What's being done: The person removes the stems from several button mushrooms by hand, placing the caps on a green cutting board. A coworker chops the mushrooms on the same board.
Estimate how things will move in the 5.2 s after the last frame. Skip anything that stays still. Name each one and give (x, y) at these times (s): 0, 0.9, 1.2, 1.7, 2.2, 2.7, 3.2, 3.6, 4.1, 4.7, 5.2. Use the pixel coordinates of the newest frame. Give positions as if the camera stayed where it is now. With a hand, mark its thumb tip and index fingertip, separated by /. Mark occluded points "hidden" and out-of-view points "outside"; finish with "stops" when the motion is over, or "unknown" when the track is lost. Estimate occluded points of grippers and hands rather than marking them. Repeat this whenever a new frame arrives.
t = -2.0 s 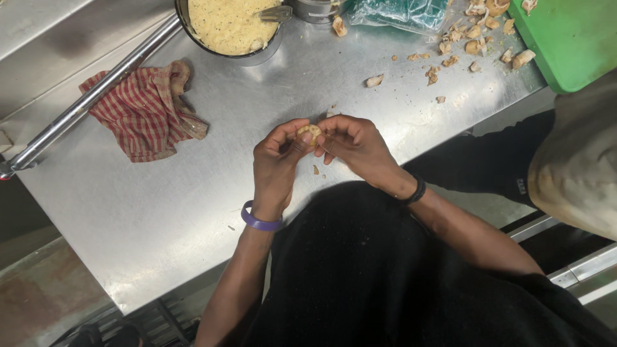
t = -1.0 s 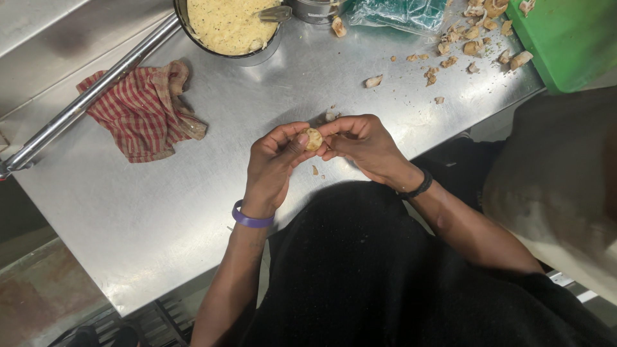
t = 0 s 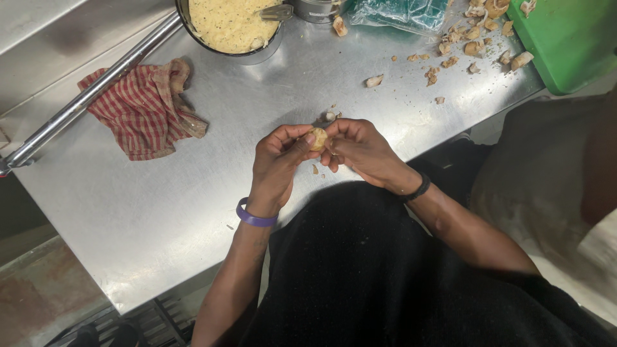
right hand: (330, 143)/(321, 142) (329, 135)/(320, 135) (331, 138)/(321, 135) (325, 145)/(316, 138) (341, 134)/(335, 138) (322, 141)/(315, 139) (325, 144)/(314, 139) (325, 146)/(313, 139) (322, 147)/(311, 139) (317, 150)/(309, 139) (319, 143)/(310, 136)

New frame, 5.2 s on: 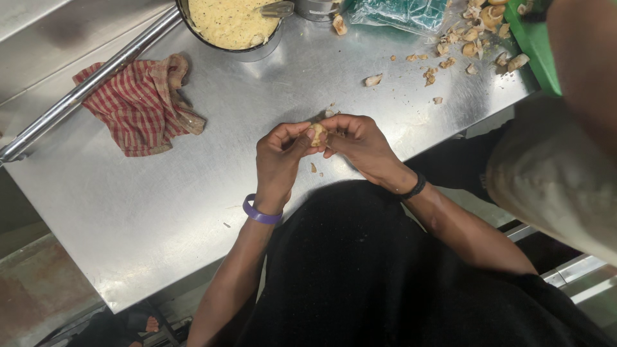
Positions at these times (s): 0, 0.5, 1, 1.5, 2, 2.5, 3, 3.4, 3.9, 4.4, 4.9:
button mushroom: (317, 134) (321, 138) (318, 139) (319, 134) (316, 136) (321, 142) (327, 179) (333, 137) (350, 135) (471, 54) outside
left hand: (312, 133)/(312, 126) (316, 137)/(316, 127) (312, 135)/(318, 124) (311, 133)/(315, 125) (313, 134)/(318, 124) (316, 139)/(321, 127) (316, 181)/(321, 170) (327, 146)/(328, 127) (337, 149)/(334, 131) (415, 82)/(418, 60) outside
right hand: (322, 138)/(313, 129) (330, 135)/(318, 132) (338, 141)/(333, 142) (319, 140)/(315, 131) (319, 143)/(311, 131) (333, 145)/(322, 135) (334, 178)/(327, 178) (348, 126)/(345, 142) (341, 131)/(336, 134) (395, 112)/(409, 129) (403, 104)/(422, 116)

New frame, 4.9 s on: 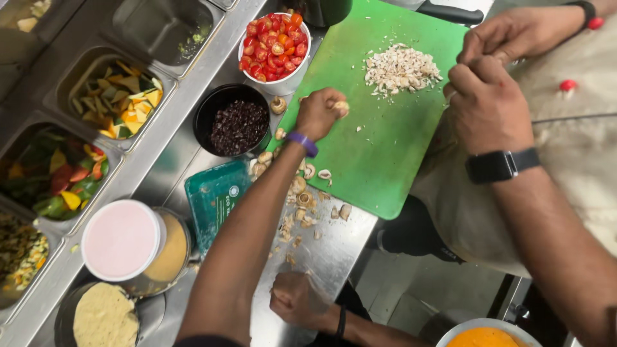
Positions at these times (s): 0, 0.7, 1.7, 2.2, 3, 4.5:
button mushroom: (340, 108) (325, 103) stops
button mushroom: (262, 177) (262, 177) (252, 176) (241, 291) outside hidden
teal plastic mushroom package: (216, 200) (219, 196) (200, 207) (220, 213) stops
left hand: (343, 110)/(341, 101) (234, 207)/(232, 190) (259, 179)/(253, 165) (253, 292)/(245, 269) outside (222, 312)/(226, 302)
right hand: (271, 290)/(288, 293) (269, 276)/(284, 287) (274, 239)/(274, 228) (246, 298)/(244, 273) outside (429, 143)/(425, 142)

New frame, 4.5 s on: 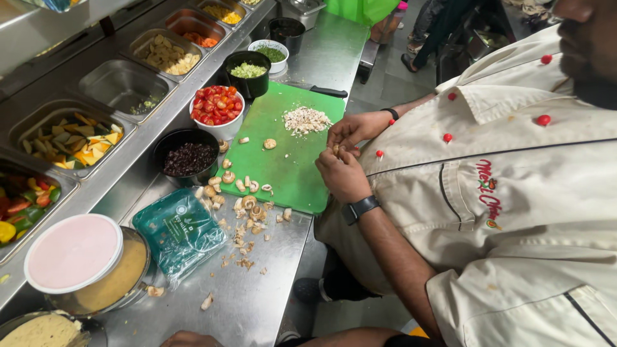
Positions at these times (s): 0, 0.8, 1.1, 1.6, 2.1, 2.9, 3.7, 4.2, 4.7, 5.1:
mushroom stem: hidden hidden hidden hidden (166, 344) outside stops
left hand: (185, 300)/(189, 293) outside outside outside outside outside outside outside outside outside
right hand: (328, 151)/(327, 152) outside outside outside (178, 344)/(172, 333) outside outside outside outside outside

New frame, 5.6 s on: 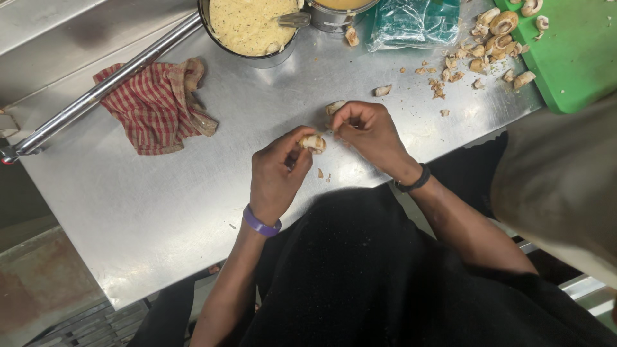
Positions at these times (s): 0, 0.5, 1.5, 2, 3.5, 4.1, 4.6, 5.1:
left hand: (310, 150)/(312, 127) (311, 152)/(313, 129) (312, 152)/(313, 133) (308, 147)/(304, 132) (320, 140)/(314, 124) (311, 139)/(308, 124) (313, 147)/(313, 128) (312, 137)/(306, 129)
right hand: (336, 128)/(333, 131) (325, 137)/(323, 136) (329, 135)/(326, 133) (320, 147)/(316, 134) (324, 133)/(321, 127) (330, 138)/(323, 132) (325, 134)/(323, 133) (320, 143)/(318, 132)

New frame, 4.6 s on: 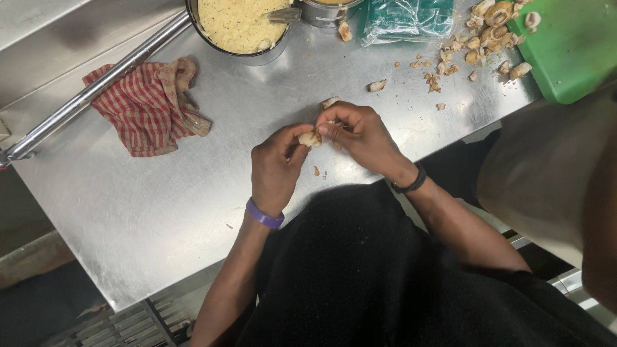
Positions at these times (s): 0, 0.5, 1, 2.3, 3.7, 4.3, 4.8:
left hand: (308, 144)/(307, 124) (307, 134)/(301, 126) (314, 136)/(305, 133) (317, 134)/(310, 132) (309, 135)/(302, 131) (303, 149)/(306, 132) (304, 151)/(311, 125)
right hand: (319, 130)/(317, 129) (315, 139)/(313, 128) (316, 132)/(316, 125) (320, 131)/(319, 119) (315, 137)/(315, 124) (324, 131)/(318, 129) (328, 142)/(321, 136)

